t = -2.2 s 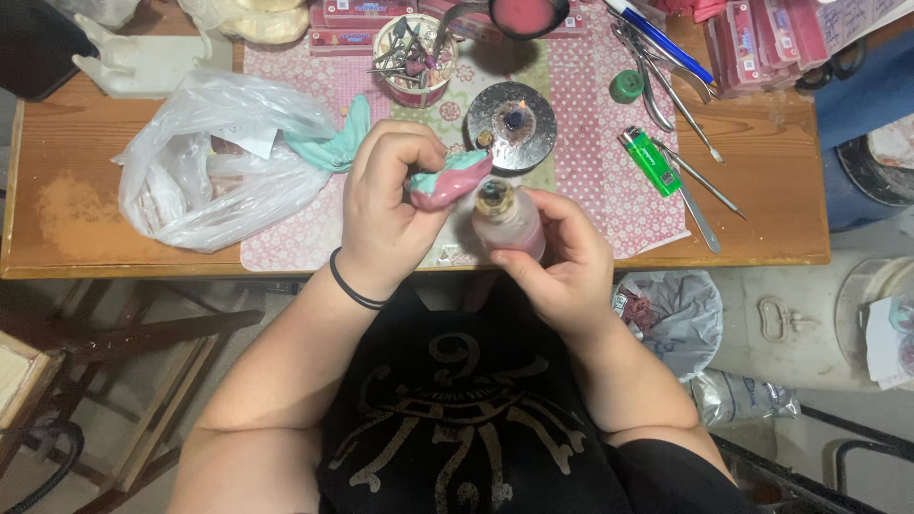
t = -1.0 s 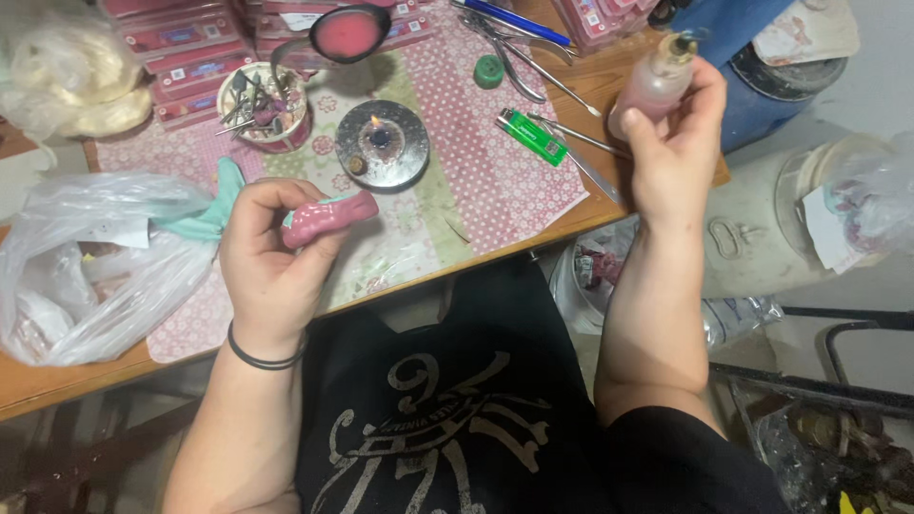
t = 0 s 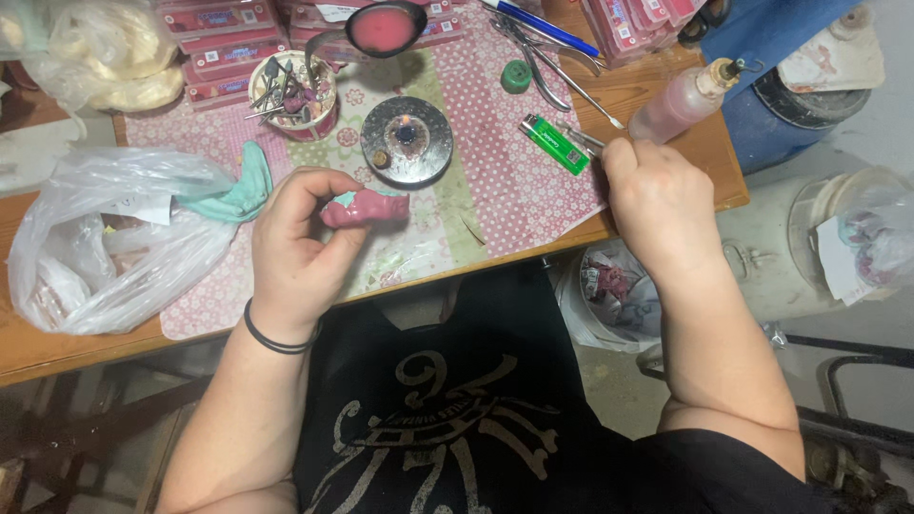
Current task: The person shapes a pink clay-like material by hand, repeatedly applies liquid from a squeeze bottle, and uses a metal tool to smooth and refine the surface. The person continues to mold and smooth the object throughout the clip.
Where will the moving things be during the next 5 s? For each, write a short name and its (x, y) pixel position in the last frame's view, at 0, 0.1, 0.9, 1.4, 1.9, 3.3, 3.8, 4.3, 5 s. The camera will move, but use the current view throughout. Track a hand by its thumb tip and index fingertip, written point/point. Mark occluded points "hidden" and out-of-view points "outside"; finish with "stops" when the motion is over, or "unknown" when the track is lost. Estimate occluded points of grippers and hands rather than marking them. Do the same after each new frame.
pink wax on teal dental model: (364, 208) (366, 209) (369, 210) (376, 223) (385, 231) (393, 250) (389, 244) (388, 241) (383, 241)
flat-handled metal scalpel: (590, 148) (596, 161) (606, 170) (561, 202) (504, 278) (480, 274) (484, 289) (483, 302) (477, 286)
left hand: (365, 210)/(352, 193) (366, 213)/(354, 194) (363, 222)/(356, 193) (358, 219)/(372, 206) (375, 221)/(391, 211) (393, 241)/(406, 229) (388, 241)/(394, 223) (389, 244)/(390, 222) (393, 237)/(384, 230)
right hand: (625, 163)/(622, 171) (620, 159)/(619, 169) (626, 187)/(624, 167) (598, 160)/(599, 146) (470, 245)/(474, 214) (426, 270)/(450, 265) (432, 267)/(454, 269) (424, 268)/(449, 275) (419, 265)/(451, 272)

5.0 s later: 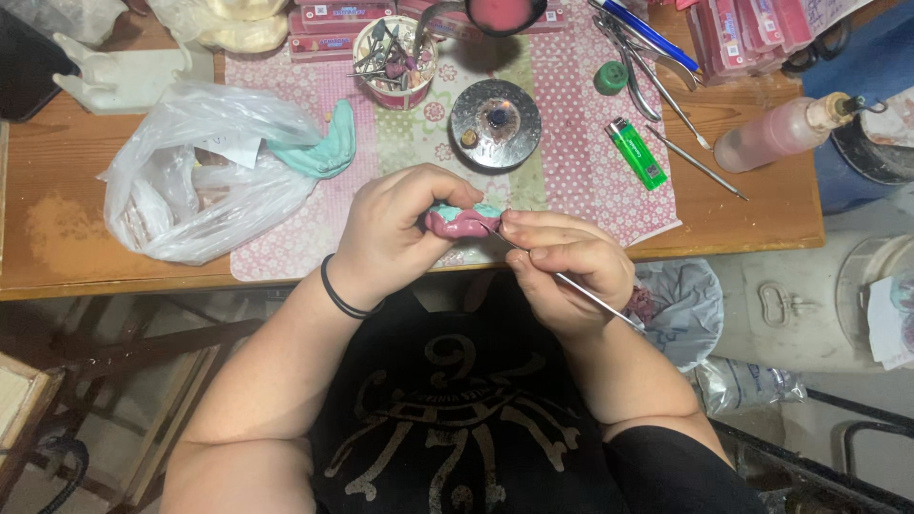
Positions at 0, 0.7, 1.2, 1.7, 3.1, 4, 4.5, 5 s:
pink wax on teal dental model: (463, 220) (458, 227) (456, 223) (457, 219) (445, 204) (473, 239) (462, 240) (461, 235)
flat-handled metal scalpel: (570, 280) (571, 297) (570, 286) (578, 278) (577, 284) (594, 282) (571, 266) (568, 268)
left hand: (471, 218)/(467, 210) (461, 216)/(460, 218) (462, 226)/(460, 207) (466, 228)/(447, 202) (452, 218)/(424, 184) (479, 233)/(485, 223) (482, 252)/(454, 231) (484, 235)/(465, 225)
right hand: (499, 250)/(529, 263) (495, 253)/(520, 269) (498, 251)/(523, 264) (512, 249)/(536, 258) (524, 253)/(553, 263) (528, 230)/(574, 261) (491, 271)/(549, 253) (493, 246)/(542, 236)

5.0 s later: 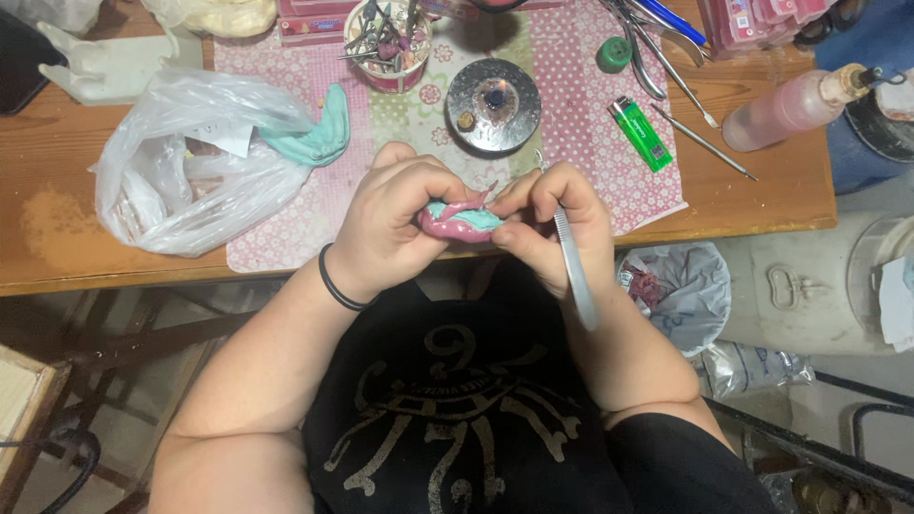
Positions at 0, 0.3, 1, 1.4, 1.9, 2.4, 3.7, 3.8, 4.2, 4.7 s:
pink wax on teal dental model: (460, 221) (474, 228) (449, 196) (412, 172) (413, 162) (416, 162) (409, 166) (409, 167) (432, 175) (451, 188)
squeeze bottle with pink liquid: (788, 109) (788, 109) (795, 109) (754, 132) (541, 162) (536, 182) (503, 210) (522, 197) (630, 127) (628, 127)
flat-handled metal scalpel: (570, 254) (551, 247) (808, 174) (751, 198) (608, 192) (594, 225) (550, 262) (567, 253) (650, 182) (627, 204)
left hand: (483, 221)/(463, 211) (481, 213)/(480, 217) (463, 192)/(462, 178) (448, 172)/(407, 155) (438, 160)/(414, 146) (445, 160)/(418, 146) (433, 161)/(389, 160) (437, 163)/(391, 156) (453, 179)/(430, 157) (457, 189)/(457, 174)
right hand: (493, 232)/(543, 222) (472, 237)/(526, 219) (782, 127)/(844, 148) (712, 153)/(788, 163) (549, 167)/(582, 160) (518, 202)/(568, 179) (488, 237)/(552, 237) (500, 229)/(562, 226) (601, 150)/(674, 154) (755, 267)/(665, 203)

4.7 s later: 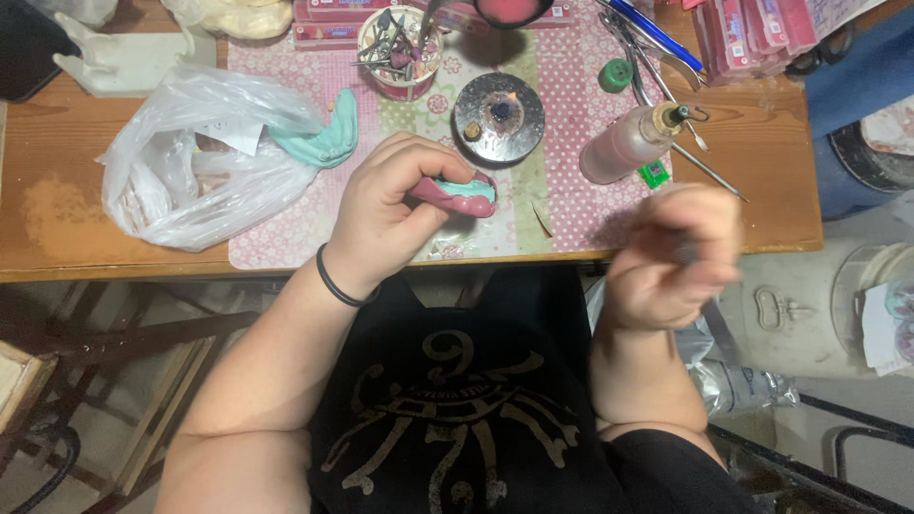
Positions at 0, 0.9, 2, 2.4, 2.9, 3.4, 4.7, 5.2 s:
pink wax on teal dental model: (456, 194) (464, 208) (461, 207) (459, 204) (462, 213) (465, 216) (314, 220) (416, 218)
flat-handled metal scalpel: (624, 218) (574, 263) (576, 281) (575, 287) (582, 270) (573, 269) (740, 209) (527, 284)
left hand: (461, 195)/(463, 181) (458, 203)/(479, 192) (468, 205)/(471, 190) (465, 205)/(467, 188) (481, 216)/(472, 198) (478, 223)/(471, 197) (315, 220)/(289, 202) (431, 218)/(408, 199)
right hand: (747, 282)/(662, 217) (505, 240)/(532, 244) (517, 248)/(540, 258) (522, 253)/(542, 262) (535, 236)/(552, 245) (527, 242)/(510, 228) (748, 191)/(759, 181) (467, 247)/(512, 264)

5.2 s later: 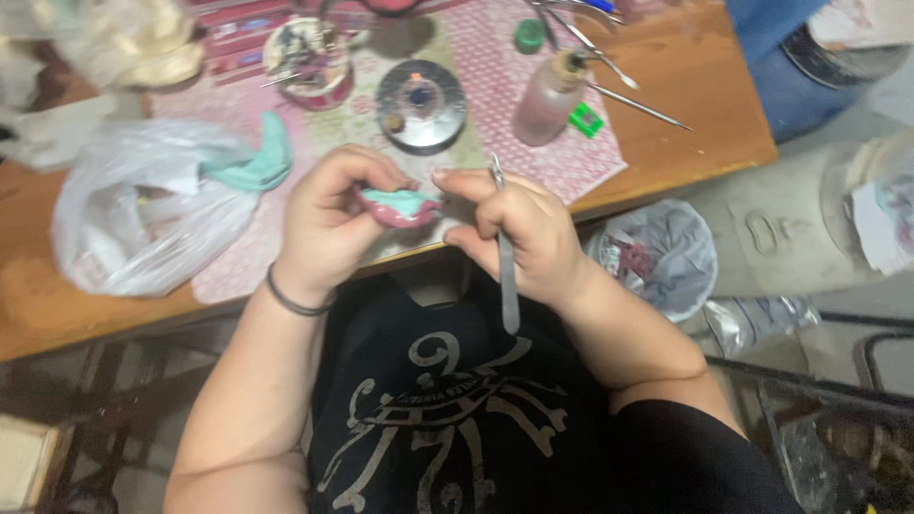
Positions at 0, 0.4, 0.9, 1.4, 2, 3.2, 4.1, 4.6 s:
pink wax on teal dental model: (398, 206) (439, 212) (443, 222) (438, 216) (440, 206) (407, 159) (408, 162) (411, 166)
squeeze bottle with pink liquid: (551, 99) (551, 99) (551, 99) (551, 99) (551, 99) (507, 165) (480, 195) (478, 193)
flat-handled metal scalpel: (506, 253) (535, 261) (815, 277) (534, 265) (525, 234) (558, 187) (515, 242) (513, 245)
left hand: (412, 205)/(389, 189) (451, 208)/(440, 199) (441, 221)/(435, 211) (444, 208)/(437, 208) (427, 197)/(443, 194) (414, 166)/(397, 135) (413, 169)/(353, 112) (414, 170)/(356, 119)
right hand: (446, 225)/(489, 236) (474, 215)/(515, 250) (812, 249)/(841, 263) (461, 258)/(519, 252) (453, 221)/(505, 200) (515, 162)/(541, 154) (463, 229)/(524, 221) (462, 223)/(519, 224)

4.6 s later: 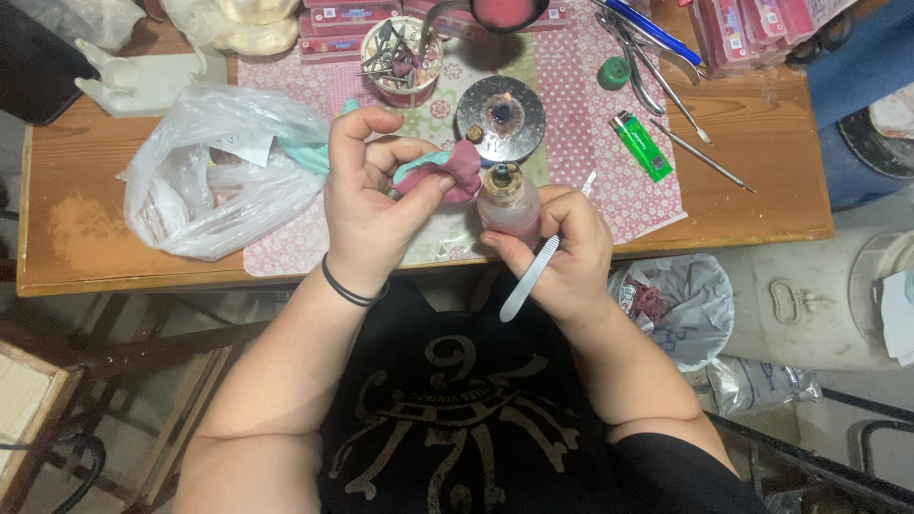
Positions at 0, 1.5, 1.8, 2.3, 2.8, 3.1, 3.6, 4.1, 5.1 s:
pink wax on teal dental model: (441, 171) (462, 200) (462, 204) (458, 203) (456, 198) (456, 195) (456, 194) (453, 197) (465, 204)
squeeze bottle with pink liquid: (508, 204) (610, 147) stops
flat-handled metal scalpel: (541, 261) (571, 246) (563, 249) (552, 244) (553, 249) (553, 252) (557, 260) (560, 267) (577, 260)
left hand: (444, 175)/(389, 119) (473, 201)/(479, 169) (474, 204)/(483, 170) (485, 210)/(491, 179) (481, 206)/(483, 180) (484, 205)/(481, 176) (479, 203)/(476, 173) (467, 203)/(468, 168) (481, 214)/(490, 180)
right hand: (489, 234)/(550, 240) (511, 212)/(525, 202) (492, 214)/(515, 224) (493, 217)/(517, 228) (501, 222)/(522, 232) (505, 224)/(525, 234) (511, 233)/(529, 240) (503, 242)/(522, 247) (532, 194)/(512, 182)

